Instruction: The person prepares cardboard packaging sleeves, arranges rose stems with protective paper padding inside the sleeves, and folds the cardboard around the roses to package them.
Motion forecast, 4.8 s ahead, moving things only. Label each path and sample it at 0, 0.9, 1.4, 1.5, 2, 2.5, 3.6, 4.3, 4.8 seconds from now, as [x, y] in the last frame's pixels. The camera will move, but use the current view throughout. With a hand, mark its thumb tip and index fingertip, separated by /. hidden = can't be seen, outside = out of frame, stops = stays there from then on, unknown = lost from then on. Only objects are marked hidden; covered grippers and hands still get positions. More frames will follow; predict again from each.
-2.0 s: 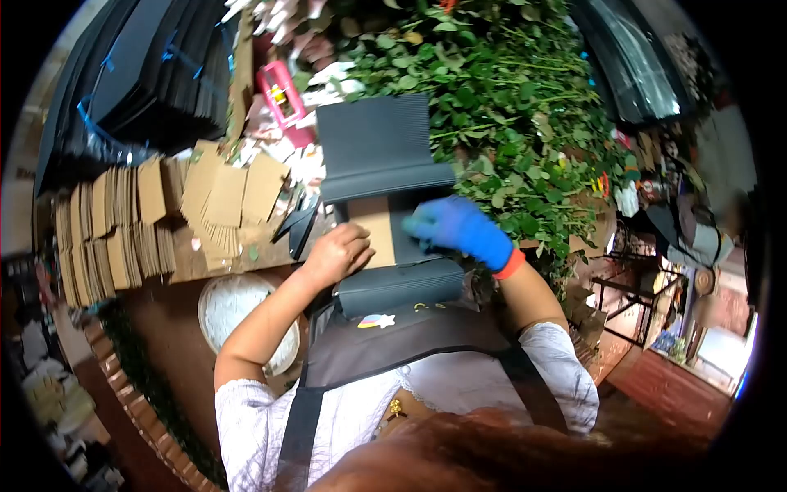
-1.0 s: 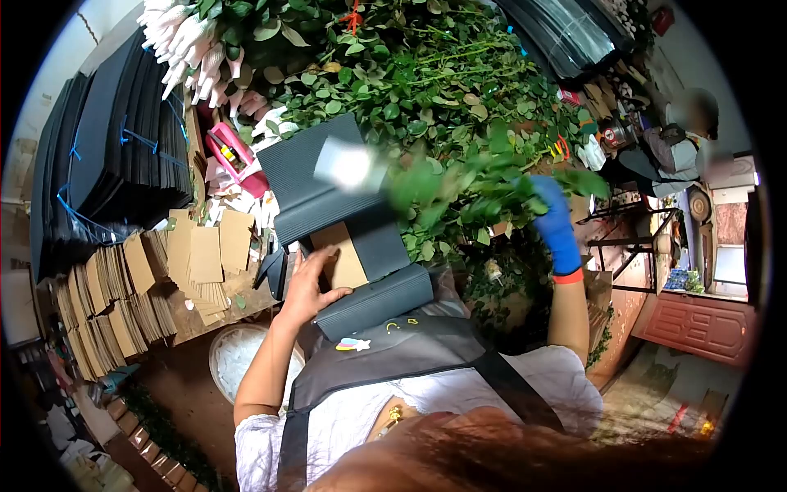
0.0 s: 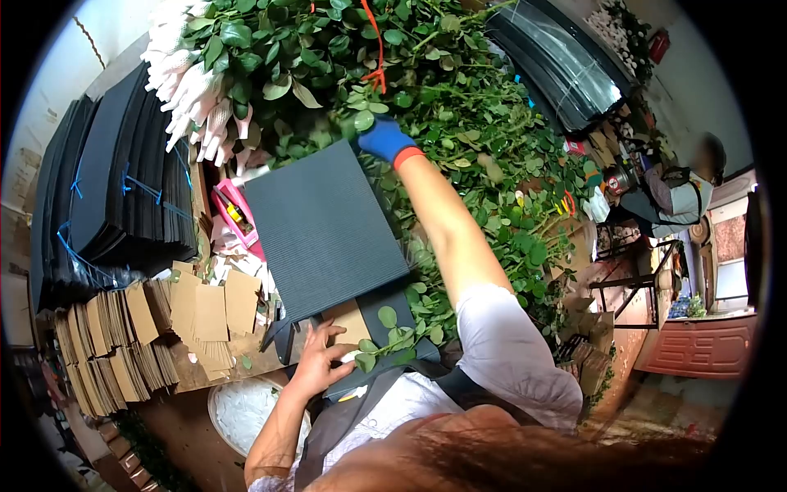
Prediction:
leafy rose stem: [421, 335] [431, 328] [429, 327] [408, 340] [408, 346] [404, 342] [408, 341] stops
leafy rose stem: [359, 121] [438, 177] [444, 186] [418, 279] [415, 318] [414, 322] [413, 327] [402, 325] [402, 325]
leafy rose stem: hidden hidden hidden hidden hidden [465, 188] [415, 314] [388, 328] [390, 322]
leafy rose stem: hidden hidden hidden hidden hidden hidden [429, 232] [395, 303] [395, 301]
left hand: [353, 366]/[355, 350] [352, 366]/[354, 350] [351, 364]/[353, 350] [352, 365]/[353, 341] [356, 364]/[353, 343] [349, 351]/[347, 345] [349, 343]/[340, 323] [341, 336]/[322, 313] [343, 334]/[325, 314]
right hand: [362, 132]/[357, 126] [473, 185]/[464, 165] [522, 194]/[501, 174] [471, 255]/[439, 247] [443, 310]/[430, 300] [471, 191]/[467, 174] [422, 234]/[423, 225] [459, 288]/[432, 284] [436, 214]/[428, 186]

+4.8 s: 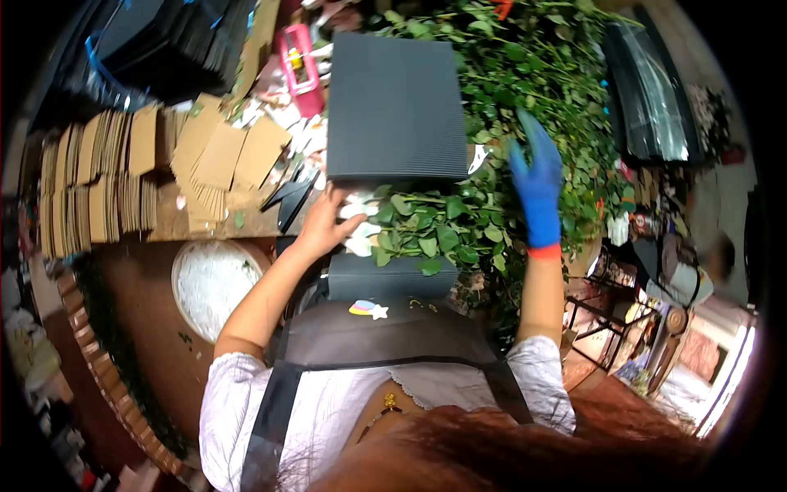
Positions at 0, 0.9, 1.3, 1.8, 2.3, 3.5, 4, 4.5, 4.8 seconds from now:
black corrugated wrapping sheet: [396, 162] [396, 174] [382, 172] [395, 171] stops
leafy rose stem: [425, 236] [425, 236] [425, 236] [425, 236] [425, 236] [425, 236] [425, 236] [425, 236] [392, 227]
leafy rose stem: [425, 221] [426, 218] [421, 221] [414, 225] [414, 225] [414, 225] [391, 211] [391, 207] [387, 205]
leafy rose stem: [430, 207] [427, 204] [422, 207] [414, 211] hidden [394, 194] [388, 192] stops
leafy rose stem: hidden [457, 64] [439, 164] [425, 206] [405, 193] [392, 188] stops
white mesh bud sleeves: hidden hidden hidden [361, 193] [359, 189] [346, 190] [301, 232] [297, 228] [329, 235]
left hand: [363, 218]/[353, 191] [364, 220]/[357, 198] [364, 219]/[358, 201] [364, 215]/[355, 187] [343, 193]/[341, 205] [342, 190]/[339, 201] [308, 204]/[298, 216] [281, 213]/[286, 225] [347, 237]/[335, 235]
right hand: [514, 141]/[520, 114] [482, 73]/[480, 58] [534, 170]/[532, 148] [462, 225]/[459, 191] [400, 199]/[412, 194] [399, 201]/[408, 193] [398, 211]/[410, 195] [399, 209]/[403, 191] [384, 232]/[392, 221]

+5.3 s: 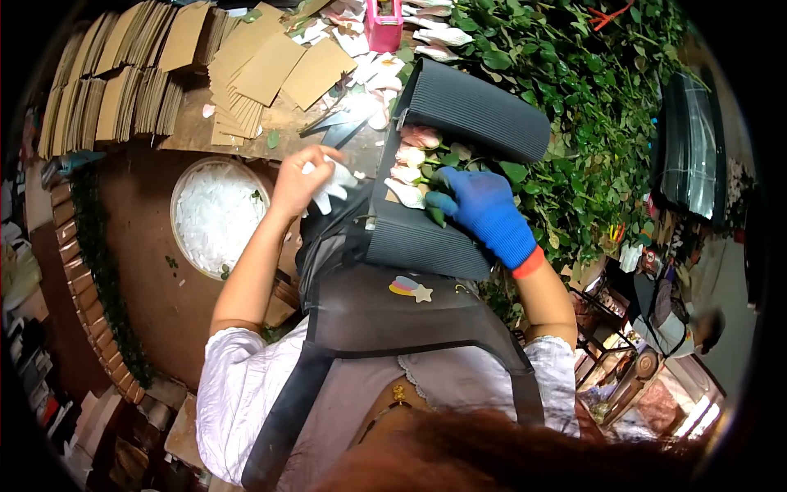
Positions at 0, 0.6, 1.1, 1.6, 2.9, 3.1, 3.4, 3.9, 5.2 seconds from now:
black corrugated wrapping sheet: [465, 135] [465, 135] [465, 135] [466, 133] [464, 134] [463, 132] [464, 132] [466, 130] [435, 201]
white mesh bud sleeves: [331, 184] [359, 215] hidden hidden hidden hidden hidden hidden hidden
left hand: [334, 167]/[325, 174] [370, 180]/[369, 190] [362, 185]/[364, 146] [401, 196]/[394, 131] [417, 173]/[412, 155] [416, 174]/[401, 140] [423, 163]/[410, 132] [420, 163]/[412, 143] [364, 180]/[371, 152]
right hand: [432, 196]/[442, 181] [428, 200]/[437, 190] [433, 198]/[437, 195] [424, 197]/[428, 199] [434, 166]/[445, 153] [433, 159]/[440, 154] [439, 161]/[445, 158] [436, 149]/[442, 149] [452, 207]/[456, 164]

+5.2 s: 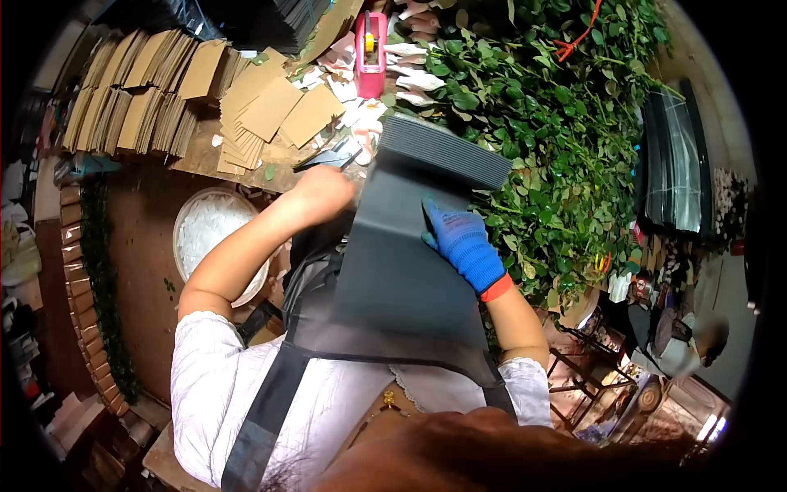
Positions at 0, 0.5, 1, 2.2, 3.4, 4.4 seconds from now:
black corrugated wrapping sheet: [412, 234] [411, 216] [417, 199] [429, 216] [433, 204] [434, 200]
brown cardboard card: [311, 114] [311, 114] [305, 117] [404, 199] [401, 192] [403, 190]
leafy rose stem: hidden hidden hidden hidden [450, 238] [462, 248]
left hand: [345, 211]/[352, 186] [400, 235]/[433, 205] [407, 227]/[434, 204] [390, 215]/[388, 208] [384, 238]/[397, 211] [384, 238]/[394, 220]
right hand: [426, 238]/[430, 198] [395, 272]/[395, 238] [306, 121]/[305, 110] [437, 190]/[435, 183] [480, 263]/[475, 248] [508, 187]/[500, 178]

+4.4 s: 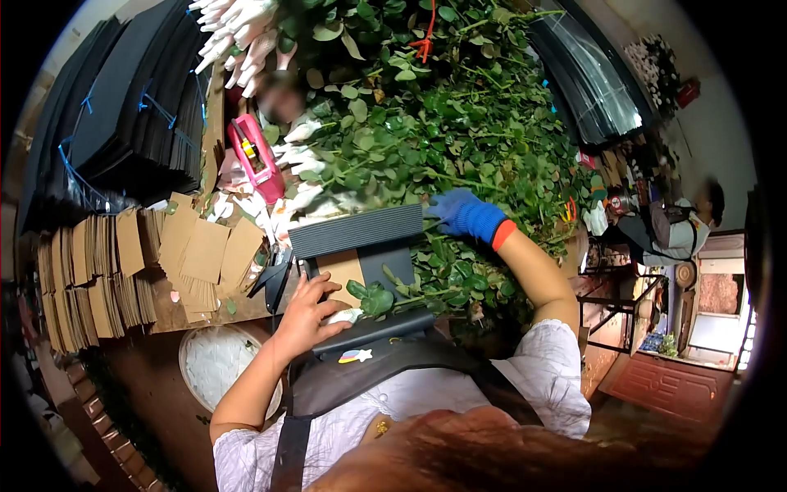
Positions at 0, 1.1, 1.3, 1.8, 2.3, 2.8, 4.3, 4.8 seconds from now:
black corrugated wrapping sheet: [371, 271] [366, 274] [373, 274] [369, 273] [368, 262] [367, 264] [364, 249] [363, 253]
leafy rose stem: [418, 299] [382, 304] [393, 299] [406, 291] [415, 302] [415, 302] [411, 310] [410, 300]
leafy rose stem: [412, 200] [415, 293] [423, 295] [423, 278] [416, 287] [413, 288] [412, 296] [415, 291]
leafy rose stem: hidden hidden hidden hidden hidden [387, 191] [413, 276] [416, 277]
leafy rose stem: hidden hidden hidden hidden hidden hidden [389, 138] [419, 138]
left hand: [346, 327]/[346, 308] [335, 307]/[337, 288] [334, 303]/[339, 287] [349, 325]/[350, 299] [349, 312]/[345, 300] [346, 306]/[343, 302] [350, 305]/[345, 280] [346, 292]/[343, 283]
right hand: [436, 212]/[425, 208] [478, 303]/[457, 288] [467, 303]/[454, 293] [473, 284]/[462, 272] [442, 212]/[440, 198] [403, 191]/[395, 184] [419, 128]/[419, 118] [484, 145]/[483, 127]

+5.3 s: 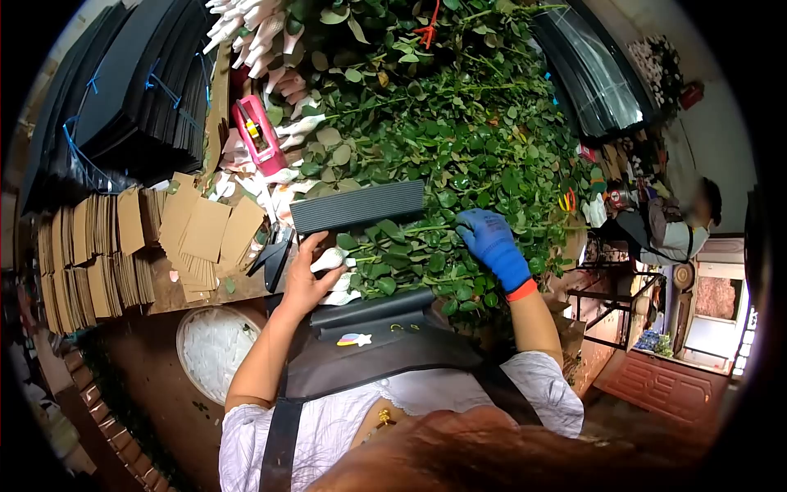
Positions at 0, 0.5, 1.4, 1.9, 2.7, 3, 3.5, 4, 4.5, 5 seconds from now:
leafy rose stem: [412, 288] [412, 288] [412, 288] [412, 288] [412, 288] [412, 288] [412, 288] [412, 288] [402, 276] [400, 274]
leafy rose stem: [412, 274] [412, 274] [412, 274] [412, 274] [412, 274] [412, 274] [379, 269] [373, 270] [373, 270] hidden
leafy rose stem: [416, 255] [402, 250] [394, 259] [361, 262] [361, 262] [364, 258] stops
leafy rose stem: [418, 232] [400, 235] [394, 244] [384, 243] [369, 240] [361, 239] stops
leafy rose stem: hidden [399, 159] [405, 235] [375, 232] stops
white mesh bud sleeves: hidden hidden [334, 241] [329, 242] [299, 251] [301, 269] [308, 287] [290, 309] [309, 316] hidden
left hand: [343, 269]/[324, 233] [342, 271]/[338, 244] [343, 267]/[330, 242] [321, 244]/[315, 253] [297, 249]/[307, 259] [311, 259]/[304, 269] [325, 285]/[310, 284] [303, 298]/[292, 301] [319, 292]/[320, 302] [293, 299]/[270, 275]
right hand: [460, 228]/[461, 219] [425, 152]/[422, 138] [469, 216]/[463, 186] [373, 241]/[379, 230] [366, 242]/[370, 221] [366, 261]/[372, 227] [367, 274]/[366, 226] [361, 272]/[357, 241] [369, 288]/[377, 280] [371, 288]/[376, 286]

